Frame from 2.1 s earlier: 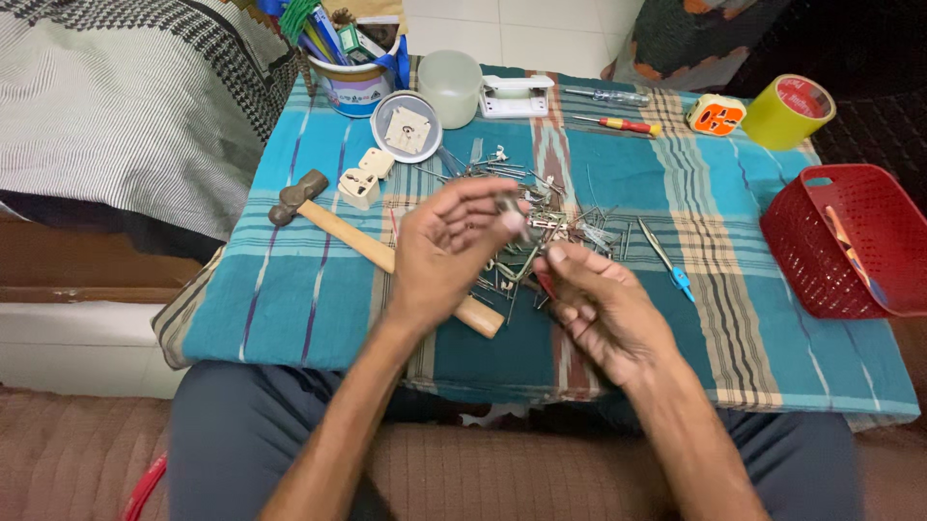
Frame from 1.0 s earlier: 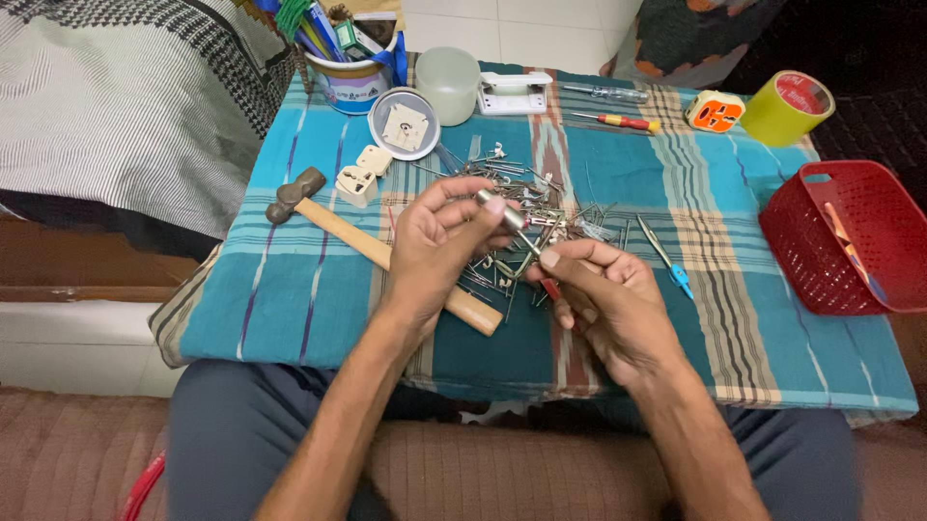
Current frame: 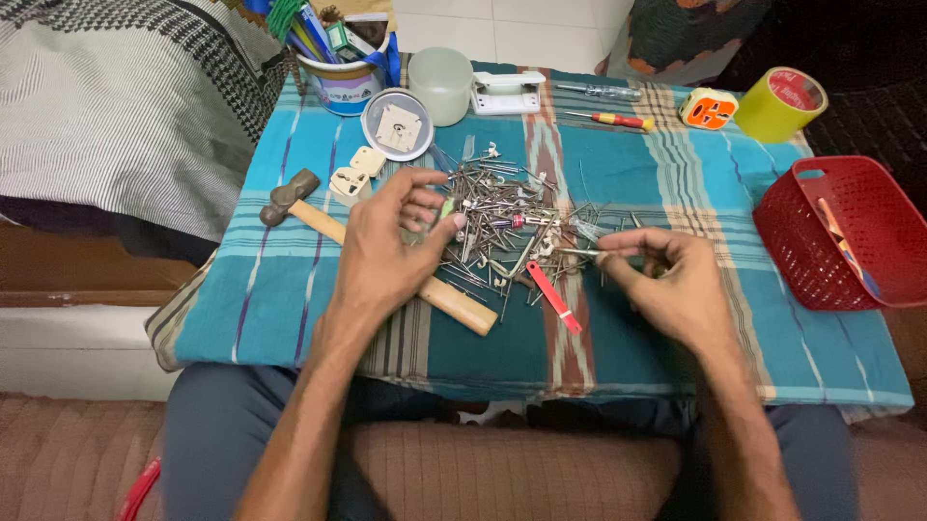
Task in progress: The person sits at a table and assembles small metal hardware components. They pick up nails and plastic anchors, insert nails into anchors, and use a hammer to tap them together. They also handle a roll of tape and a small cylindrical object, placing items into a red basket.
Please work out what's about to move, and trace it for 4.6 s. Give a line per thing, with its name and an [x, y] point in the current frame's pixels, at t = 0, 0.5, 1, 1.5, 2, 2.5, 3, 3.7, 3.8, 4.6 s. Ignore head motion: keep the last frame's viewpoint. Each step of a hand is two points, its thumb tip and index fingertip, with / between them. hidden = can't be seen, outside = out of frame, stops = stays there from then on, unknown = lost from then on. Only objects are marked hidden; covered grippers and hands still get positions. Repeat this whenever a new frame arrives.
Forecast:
short metal tube: [448, 213] [432, 210] [365, 201] [375, 203] stops
long silver screw: [582, 252] [590, 262] [632, 263] stops
brass knob assembly with green collar: hidden hidden hidden hidden [813, 210] [846, 206] [837, 210] [754, 169] [701, 184] [577, 257]
green metal washer: hidden hidden hidden hidden hidden hidden hidden [693, 186] [644, 199] [569, 252]
left hand: [458, 220]/[441, 179] [445, 221]/[431, 193] [385, 201]/[364, 174] [393, 216]/[369, 172] [395, 203]/[378, 170] [401, 200]/[379, 173] [397, 199]/[376, 172] [522, 227]/[516, 196] [565, 249]/[565, 209] [546, 252]/[548, 231]
right hand: [607, 261]/[604, 247] [607, 283]/[609, 267] [652, 283]/[657, 276] [716, 236]/[724, 229] [837, 220]/[829, 209] [881, 204]/[885, 193] [873, 211]/[859, 208] [793, 172]/[771, 175] [732, 195]/[706, 184] [587, 277]/[575, 253]

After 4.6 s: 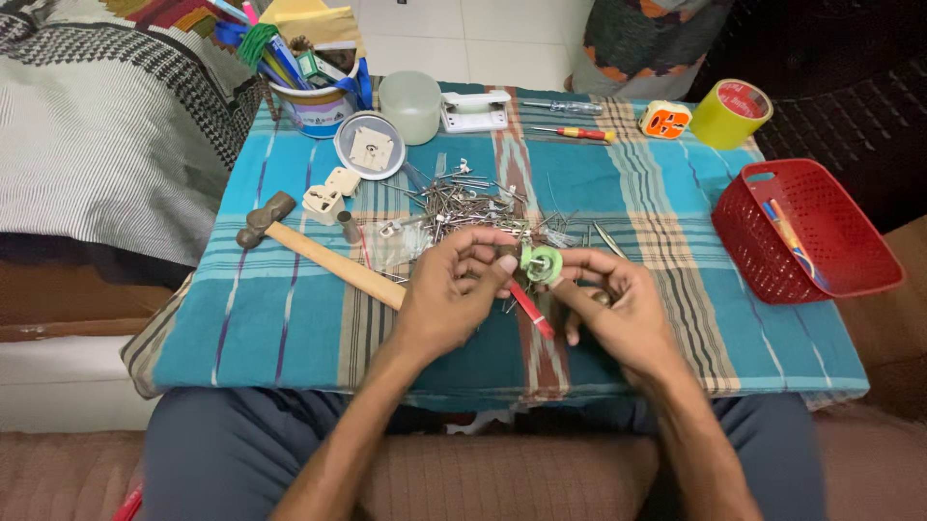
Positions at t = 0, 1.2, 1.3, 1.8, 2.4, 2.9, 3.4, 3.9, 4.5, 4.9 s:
brass knob assembly with green collar: [543, 266] [554, 281] [560, 283] [542, 289] [543, 286] [551, 275] [556, 272] [550, 279] stops
green metal washer: [536, 262] [545, 278] [551, 280] [534, 286] [535, 282] [543, 272] [548, 269] [542, 276] [545, 272] [537, 274]
left hand: [514, 264]/[515, 244] [522, 254]/[516, 263] [531, 270]/[534, 243] [522, 264]/[507, 283] [526, 268]/[523, 266] [536, 263]/[542, 246] [544, 271]/[549, 236] [536, 280]/[537, 252] [541, 278]/[530, 244] [526, 246]/[505, 277]
right hand: [554, 285]/[543, 263] [560, 291]/[545, 284] [562, 292]/[549, 283] [550, 298]/[540, 285] [550, 295]/[539, 280] [553, 291]/[544, 279] [556, 287]/[547, 272] [553, 291]/[543, 281] stops

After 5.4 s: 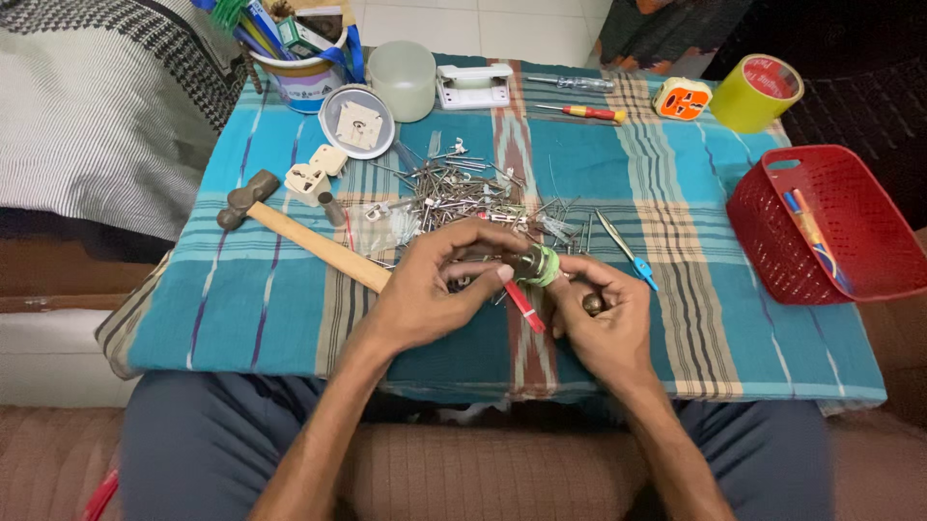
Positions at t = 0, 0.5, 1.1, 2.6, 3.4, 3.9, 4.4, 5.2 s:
brass knob assembly with green collar: [546, 266] [551, 262] [559, 252] [549, 254] [531, 263] [523, 277] [532, 280] [537, 257]
left hand: [515, 270]/[526, 240] [484, 222]/[485, 251] [514, 326]/[508, 284] [509, 280]/[509, 252] [509, 258]/[518, 236] [501, 275]/[506, 262] [508, 275]/[516, 249] [512, 246]/[522, 222]
right hand: [553, 278]/[542, 265] [553, 274]/[546, 256] [562, 268]/[556, 249] [558, 266]/[544, 253] [539, 275]/[533, 256] [533, 287]/[530, 272] [544, 286]/[531, 287] [548, 273]/[544, 250]

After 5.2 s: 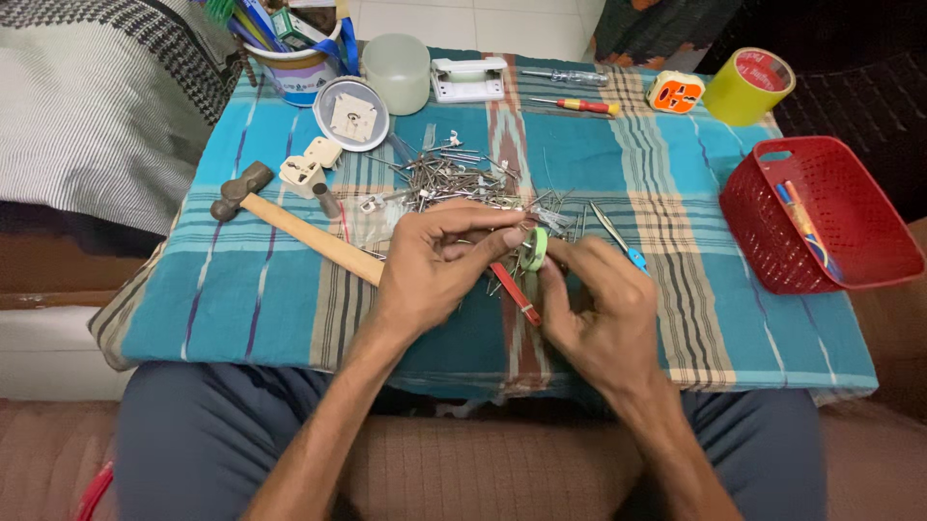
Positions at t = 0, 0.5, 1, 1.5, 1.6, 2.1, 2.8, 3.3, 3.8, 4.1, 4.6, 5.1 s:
brass knob assembly with green collar: [536, 249] [521, 240] [507, 241] [514, 254] [512, 257] [511, 256] [512, 257] [518, 257] [517, 249] [580, 256] [832, 204] [783, 185]
left hand: [511, 239]/[521, 215] [499, 226]/[509, 214] [493, 219]/[506, 219] [503, 258]/[524, 195] [513, 239]/[523, 180] [499, 237]/[495, 229] [501, 244]/[491, 235] [514, 264]/[532, 236] [504, 241]/[513, 223] [533, 249]/[535, 208] [442, 185]/[446, 173] [437, 257]/[435, 234]
right hand: [547, 265]/[543, 242] [537, 249]/[524, 247] [526, 255]/[522, 231] [533, 246]/[526, 278] [527, 247]/[521, 280] [533, 248]/[506, 268] [530, 250]/[510, 276] [536, 248]/[507, 262] [536, 256]/[522, 279] [589, 272]/[584, 249] [839, 213]/[857, 208] [819, 194]/[836, 172]

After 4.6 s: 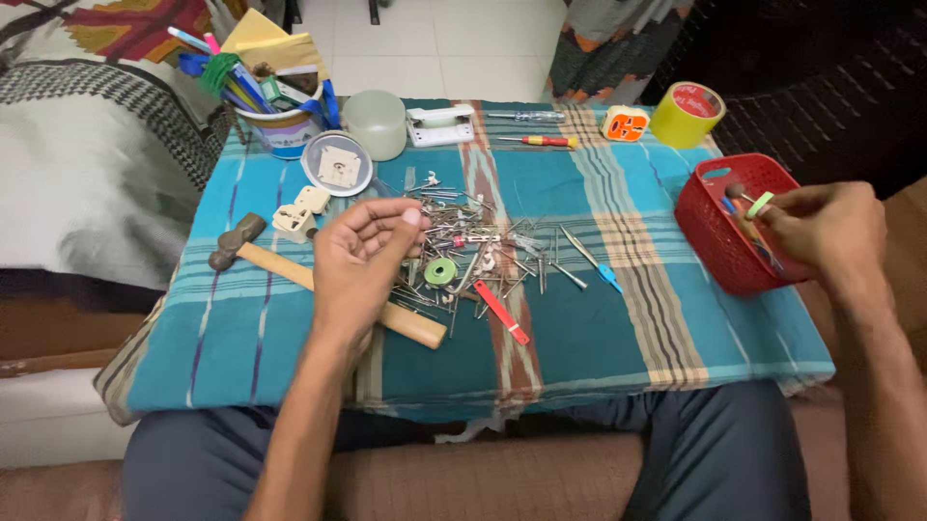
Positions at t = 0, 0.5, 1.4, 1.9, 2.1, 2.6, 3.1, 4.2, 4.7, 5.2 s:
short metal tube: [314, 236] [314, 236] [271, 228] [290, 214] [328, 218] [442, 248] [431, 242] [309, 197] [270, 205] [251, 205]
brass knob assembly with green collar: [759, 205] [720, 192] hidden hidden hidden [714, 193] stops
green metal washer: [440, 269] [440, 269] [411, 265] [492, 220] [531, 224] [550, 288] [546, 300] [536, 300] stops
left hand: [415, 217]/[418, 206] [416, 282]/[412, 261] [296, 218]/[275, 209] [307, 216]/[284, 218] [342, 220]/[325, 222] [456, 257]/[447, 238] [444, 251]/[443, 227] [282, 187]/[289, 179] [245, 199]/[241, 190] [220, 196]/[220, 179]
right hand: [767, 212]/[782, 208] [748, 198]/[760, 178] [432, 289]/[444, 250] [523, 224]/[507, 231] [551, 235]/[549, 226] [561, 311]/[561, 280] [616, 259]/[602, 240] [536, 324]/[545, 280] [571, 261]/[550, 249] [450, 268]/[450, 214]

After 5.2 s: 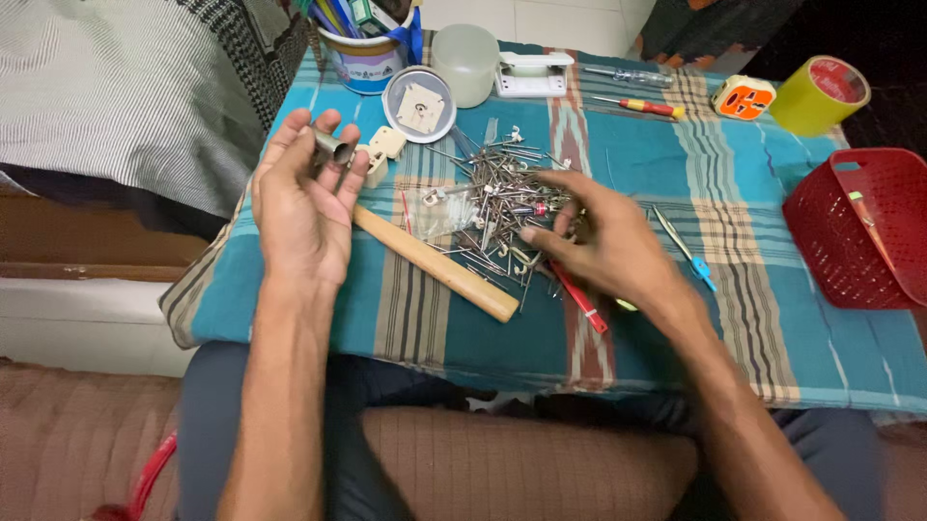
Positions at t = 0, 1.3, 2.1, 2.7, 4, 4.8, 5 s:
short metal tube: [332, 148] [328, 153] [439, 188] [468, 201] [421, 180] [509, 204] [524, 213]
long silver screw: [653, 265] [653, 265] [653, 265] [653, 265] [653, 265] [531, 252] [536, 242]
green metal washer: [626, 304] [626, 304] [626, 304] [632, 285] [409, 145] [490, 172] [501, 176]
left hand: [304, 133]/[304, 114] [300, 130]/[305, 113] [448, 173]/[433, 160] [481, 201]/[466, 177] [418, 151]/[422, 147] [499, 177]/[508, 179] [515, 180]/[521, 178]
right hand: [534, 244]/[540, 184] [511, 220]/[506, 198] [643, 264]/[643, 251] [622, 316]/[641, 273] [712, 277]/[717, 264] [554, 282]/[550, 272] [557, 273]/[558, 259]

